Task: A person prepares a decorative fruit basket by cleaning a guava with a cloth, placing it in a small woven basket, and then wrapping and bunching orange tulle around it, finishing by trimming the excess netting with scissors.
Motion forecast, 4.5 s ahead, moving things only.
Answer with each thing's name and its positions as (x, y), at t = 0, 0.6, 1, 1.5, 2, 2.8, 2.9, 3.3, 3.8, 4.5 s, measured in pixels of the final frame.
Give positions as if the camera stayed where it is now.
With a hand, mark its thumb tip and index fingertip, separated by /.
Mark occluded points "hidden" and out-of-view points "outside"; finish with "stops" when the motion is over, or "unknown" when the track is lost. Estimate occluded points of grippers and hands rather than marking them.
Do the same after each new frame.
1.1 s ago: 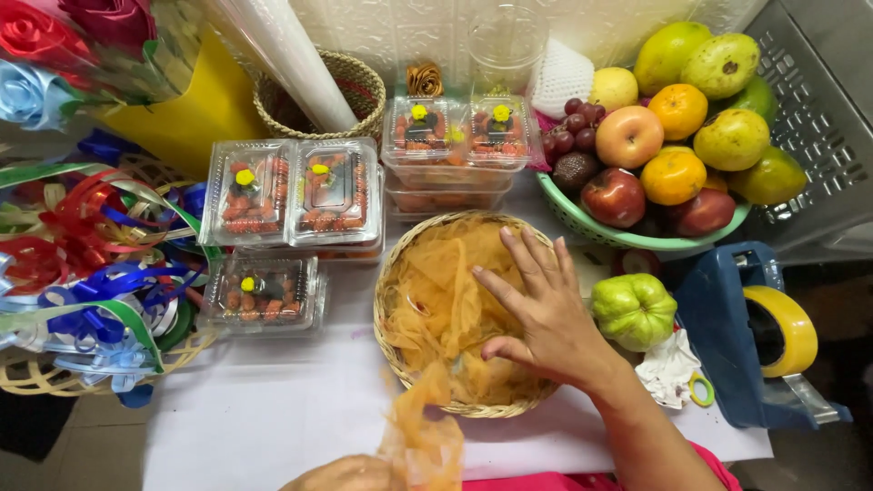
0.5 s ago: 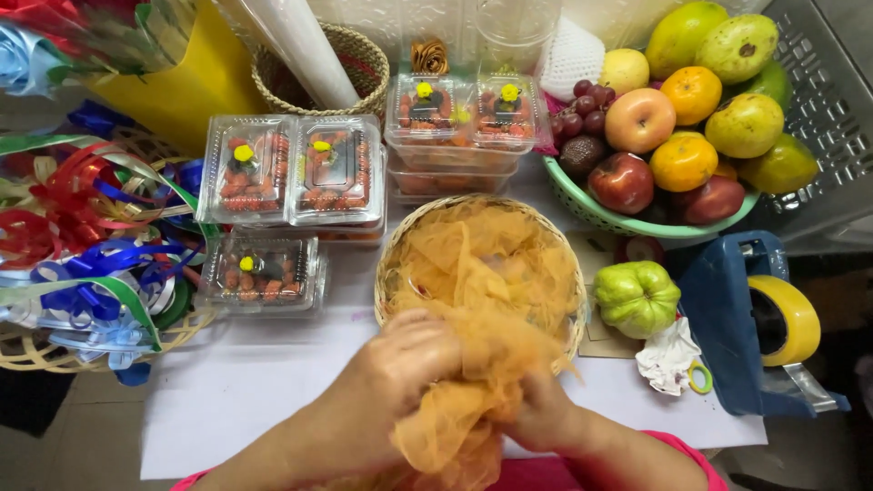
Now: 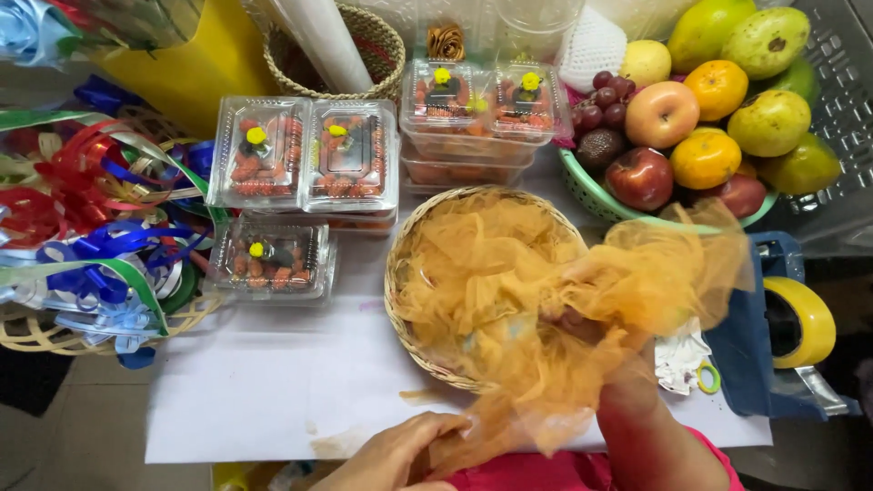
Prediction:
orange tulle netting: (600, 321) (503, 283) (504, 275) (511, 254) (507, 247) (487, 229) (483, 224) (456, 198) (477, 210) (479, 209)
yellow-handled scissors: (707, 375) (707, 375) (707, 375) (690, 368) (677, 362) (767, 444) (745, 447) (520, 455) (467, 428) (482, 429)
crumpled white tissue: (679, 357) (679, 357) (679, 357) (671, 348) (707, 288) (693, 298) stops
left hand: (457, 483)/(467, 418) (483, 382)/(453, 274) (512, 310)/(510, 253) (509, 266)/(515, 228) (503, 265)/(510, 215) (488, 259)/(504, 218) (476, 254)/(494, 237) (481, 217)/(473, 184) (497, 238)/(498, 194) (492, 244)/(492, 211)
right hand: (516, 331)/(515, 314) (515, 296)/(509, 285) (511, 316)/(525, 283) (653, 375)/(683, 350) (688, 348)/(698, 331) (772, 474)/(768, 438) (750, 478)/(743, 441) outside/(524, 460) (481, 462)/(491, 432) (498, 462)/(483, 421)

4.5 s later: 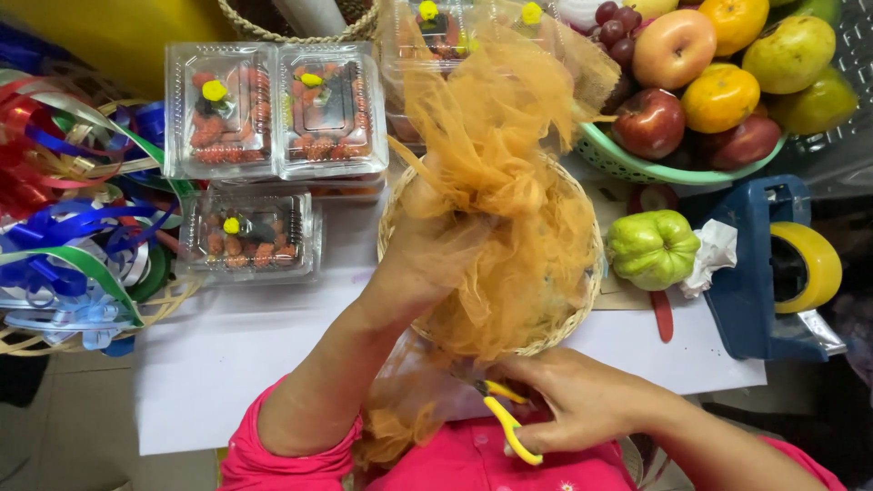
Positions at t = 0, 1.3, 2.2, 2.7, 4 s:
orange tulle netting: (488, 170) (488, 192) (519, 152) (544, 252) (534, 248)
yellow-handled scissors: (496, 404) (481, 408) (500, 359) (568, 356) hidden
left hand: (506, 211)/(503, 171) (503, 253)/(502, 225) (565, 196)/(566, 147) (495, 263)/(536, 219) (465, 281)/(520, 217)
right hand: (515, 435)/(497, 394) (496, 423)/(507, 399) (498, 378)/(522, 376) (574, 388)/(551, 340) (634, 287)/(648, 230)

